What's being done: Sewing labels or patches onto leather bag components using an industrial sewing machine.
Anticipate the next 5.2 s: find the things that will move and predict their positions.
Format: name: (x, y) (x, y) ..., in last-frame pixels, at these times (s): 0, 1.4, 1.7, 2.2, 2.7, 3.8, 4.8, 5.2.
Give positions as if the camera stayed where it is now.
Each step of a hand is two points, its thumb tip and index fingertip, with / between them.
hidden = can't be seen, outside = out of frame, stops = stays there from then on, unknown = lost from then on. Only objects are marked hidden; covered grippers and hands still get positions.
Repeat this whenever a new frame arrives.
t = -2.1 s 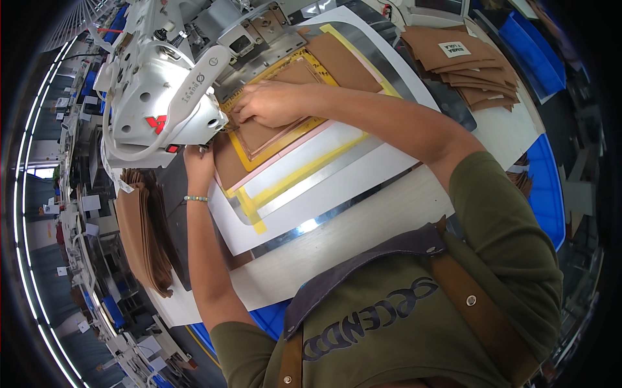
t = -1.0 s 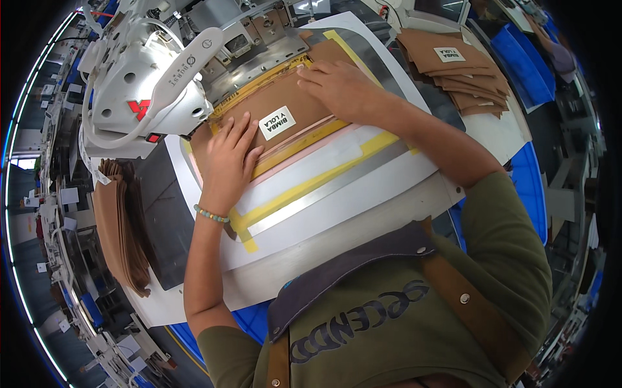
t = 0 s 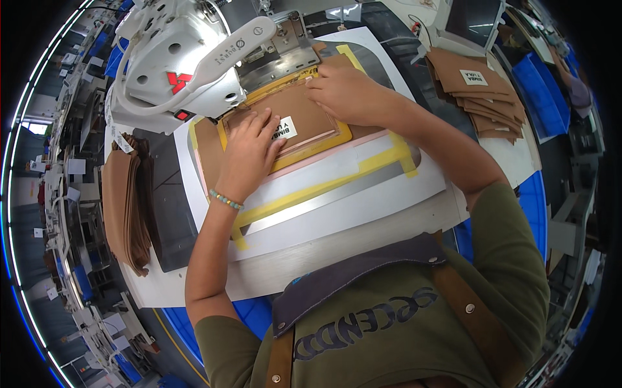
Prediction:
large brown leather panel: (277, 118) (220, 144) (221, 146) (221, 146) (222, 146) (216, 134) (215, 114) (216, 121)
small brown pocket piece with white label: (280, 118) (207, 156) (205, 160) (204, 158) (206, 156) (202, 146) (208, 119) (203, 133)
left hand: (280, 141)/(275, 116) (244, 141)/(246, 124) (244, 178)/(246, 153) (250, 185)/(256, 157) (248, 187)/(257, 158) (246, 172)/(252, 146) (225, 138)/(227, 126) (167, 157)/(159, 145)
right hand: (325, 103)/(315, 96) (278, 166)/(270, 154) (275, 177)/(267, 166) (276, 183)/(265, 166) (279, 184)/(268, 169) (273, 138)/(268, 132) (279, 129)/(275, 127) (289, 111)/(283, 106)

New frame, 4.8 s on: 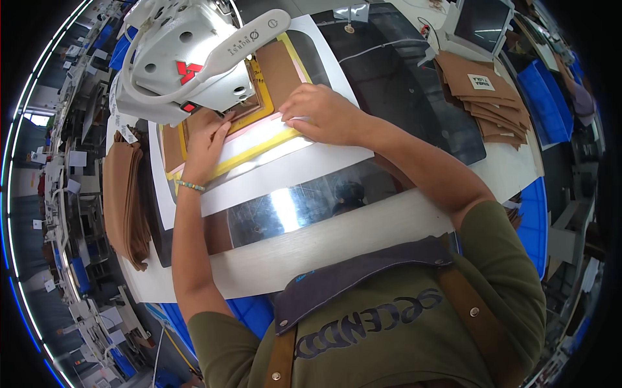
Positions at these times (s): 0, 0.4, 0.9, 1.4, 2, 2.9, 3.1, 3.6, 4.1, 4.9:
large brown leather panel: (229, 105) (228, 113) (244, 108) (298, 72) (169, 165) (199, 340) stops
small brown pocket piece with white label: (224, 109) (218, 122) (218, 122) (276, 87) (168, 172) (222, 328) stops
white paper strip: hidden hidden hidden hidden hidden hidden hidden (281, 120) (348, 76) (307, 85)
left hand: (234, 132)/(237, 119) (173, 149)/(165, 137) (188, 139)/(183, 129) (246, 104)/(242, 109) (159, 180)/(158, 173) (219, 336)/(211, 339) (165, 287)/(155, 282) (279, 112)/(285, 107) (253, 137)/(245, 125) (267, 150)/(252, 123)
right hand: (293, 124)/(288, 122) (305, 106)/(298, 101) (275, 141)/(269, 135) (304, 123)/(296, 113) (306, 110)/(305, 104) (300, 113)/(301, 110) (298, 110)/(298, 106) (291, 120)/(284, 114) (288, 69)/(281, 66) (286, 102)/(281, 92)

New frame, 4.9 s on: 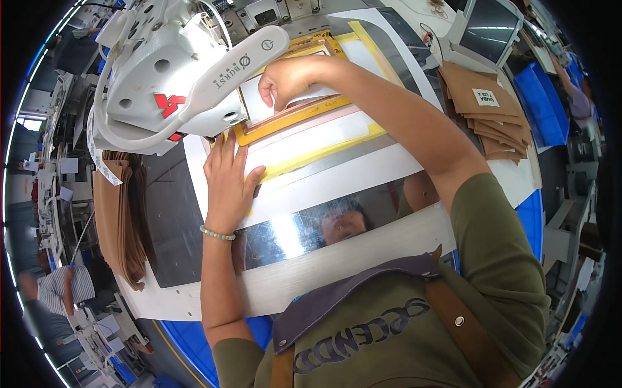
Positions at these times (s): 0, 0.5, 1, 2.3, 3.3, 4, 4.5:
large brown leather panel: hidden hidden hidden (103, 221) (108, 216) (113, 215) (169, 195)
left hand: (261, 169)/(244, 140) (262, 164)/(244, 134) (261, 166)/(245, 140) (275, 155)/(257, 133) (124, 203)/(116, 197) (146, 185)/(141, 172) (197, 223)/(191, 205)
right hand: (279, 117)/(273, 106) (294, 77)/(294, 76) (343, 87)/(339, 90) (273, 107)/(271, 109) (358, 59)/(351, 61) (338, 81)/(331, 83) (254, 170)/(238, 165)

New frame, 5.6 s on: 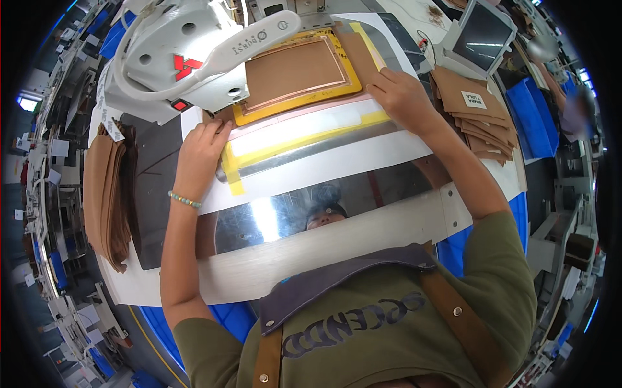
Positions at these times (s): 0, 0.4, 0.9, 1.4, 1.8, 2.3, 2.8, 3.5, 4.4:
small brown pocket piece with white label: (470, 98) (470, 98) (470, 98) (470, 98) (470, 98) (466, 98) (399, 54) (284, 79) (285, 78)
left hand: (219, 144)/(227, 125) (221, 155)/(217, 127) (222, 157)/(221, 131) (225, 158)/(219, 132) (219, 159)/(217, 136) (209, 159)/(211, 135) (210, 145)/(210, 123) (236, 107)/(244, 89) (232, 93)/(236, 79)
right hand: (380, 94)/(378, 93) (368, 121)/(368, 89) (373, 119)/(379, 86) (380, 116)/(378, 88) (377, 118)/(375, 89) (470, 81)/(469, 72) (403, 53)/(398, 49) (274, 86)/(263, 83) (268, 104)/(245, 114)

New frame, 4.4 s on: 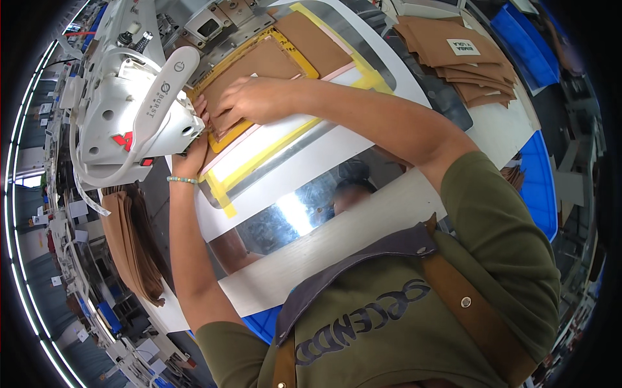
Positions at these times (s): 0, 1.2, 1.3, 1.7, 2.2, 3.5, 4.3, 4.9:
large brown leather panel: (255, 82) (256, 83) (257, 83) (267, 106) (270, 122) (272, 124) (245, 144) (221, 163)
small brown pocket piece with white label: (248, 85) (253, 81) (254, 81) (265, 104) (271, 119) (277, 116) (249, 135) (224, 156)
left hand: (206, 117)/(205, 102) (200, 113)/(203, 110) (202, 116)/(205, 113) (189, 139)/(189, 132) (204, 168)/(209, 158) (259, 150)/(250, 126) (261, 147)/(253, 126) (248, 149)/(240, 132)
right hand: (240, 116)/(222, 133) (240, 117)/(226, 128) (239, 116)/(225, 125) (242, 110)/(227, 116) (254, 126)/(241, 131) (322, 90)/(302, 80) (291, 108)/(275, 102) (264, 136)/(247, 123)

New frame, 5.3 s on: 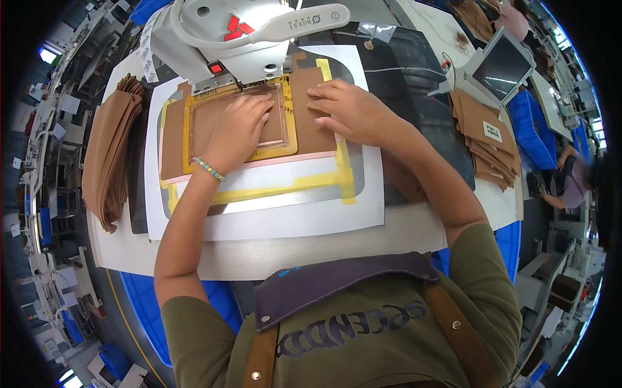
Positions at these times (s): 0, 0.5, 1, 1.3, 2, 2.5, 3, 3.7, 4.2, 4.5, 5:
large brown leather panel: (241, 124) (236, 126) (237, 119) (240, 113) (252, 93) (243, 90) (244, 93) (287, 81) (311, 81) (237, 106) (151, 200)
small brown pocket piece with white label: (238, 122) (235, 122) (234, 119) (229, 116) (228, 96) (231, 93) (233, 94) (233, 94) (321, 74) (240, 104) (149, 205)
white paper strip: hidden hidden hidden hidden hidden hidden hidden hidden (296, 120) (295, 127) (325, 116)
left hand: (264, 118)/(269, 102) (252, 156)/(263, 134) (255, 162)/(268, 134) (251, 160)/(262, 133) (248, 130)/(258, 104) (237, 109)/(248, 99) (173, 124)/(169, 104) (217, 102)/(218, 95) (244, 97)/(241, 90) (175, 145)/(178, 128) (120, 270)/(113, 258)
right hand: (320, 122)/(311, 105) (296, 148)/(272, 139) (294, 156)/(277, 147) (405, 58)/(408, 45) (377, 89)/(382, 76) (378, 101)/(376, 94) (374, 108)/(368, 101) (283, 148)/(275, 136) (316, 129)/(319, 119) (317, 124)/(320, 120) (333, 107)/(327, 101)

